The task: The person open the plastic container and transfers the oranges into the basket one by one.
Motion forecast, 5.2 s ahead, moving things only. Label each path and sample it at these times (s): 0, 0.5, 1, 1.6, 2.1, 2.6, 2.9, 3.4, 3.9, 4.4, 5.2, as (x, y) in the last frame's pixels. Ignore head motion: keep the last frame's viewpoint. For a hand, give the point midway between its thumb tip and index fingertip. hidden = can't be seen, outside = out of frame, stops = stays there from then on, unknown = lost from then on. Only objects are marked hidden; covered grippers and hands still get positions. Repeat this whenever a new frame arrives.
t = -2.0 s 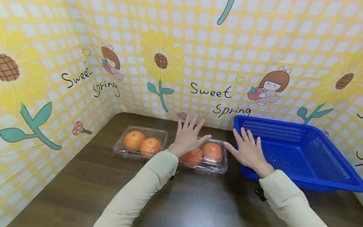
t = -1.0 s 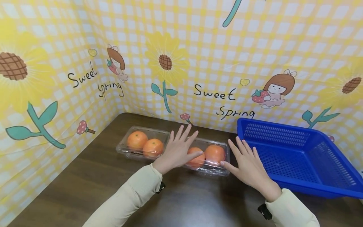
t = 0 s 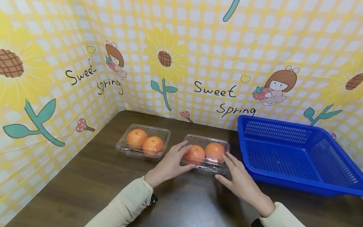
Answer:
left hand: (188, 155) (186, 155) (184, 156) (183, 155) (182, 155) stops
right hand: (212, 164) (214, 164) (215, 163) (216, 163) (217, 163) (217, 163) (218, 164) stops

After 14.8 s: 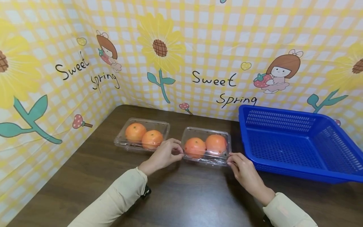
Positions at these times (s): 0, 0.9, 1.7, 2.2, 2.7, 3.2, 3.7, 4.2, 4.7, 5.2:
left hand: (177, 155) (177, 154) (176, 154) (176, 154) (175, 154) (174, 153) (174, 152) (174, 147) (173, 141) (176, 135)
right hand: (221, 162) (222, 161) (221, 160) (222, 161) (221, 161) (221, 161) (222, 160) (221, 158) (222, 153) (225, 141)

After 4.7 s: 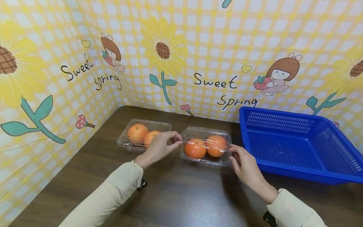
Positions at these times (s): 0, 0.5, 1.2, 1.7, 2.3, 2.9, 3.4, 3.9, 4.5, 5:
clear plastic clamshell container: (206, 146) (206, 146) (206, 142) (206, 140) (207, 137) stops
left hand: (175, 141) (178, 135) (179, 121) (180, 113) (183, 109) (183, 108) (184, 108) (185, 110) (185, 113) (184, 115)
right hand: (223, 153) (226, 142) (227, 128) (228, 121) (228, 116) (225, 115) (225, 115) (224, 116) (226, 116) (226, 119)

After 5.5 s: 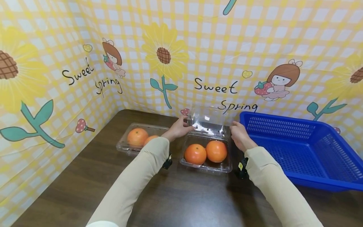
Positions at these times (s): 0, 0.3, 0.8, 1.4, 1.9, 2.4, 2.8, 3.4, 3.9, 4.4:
left hand: (184, 121) (184, 121) (184, 121) (185, 126) (183, 135) (182, 142) (180, 145) stops
right hand: (226, 124) (226, 125) (224, 127) (222, 133) (219, 136) (219, 137) (220, 137) (220, 134) unknown

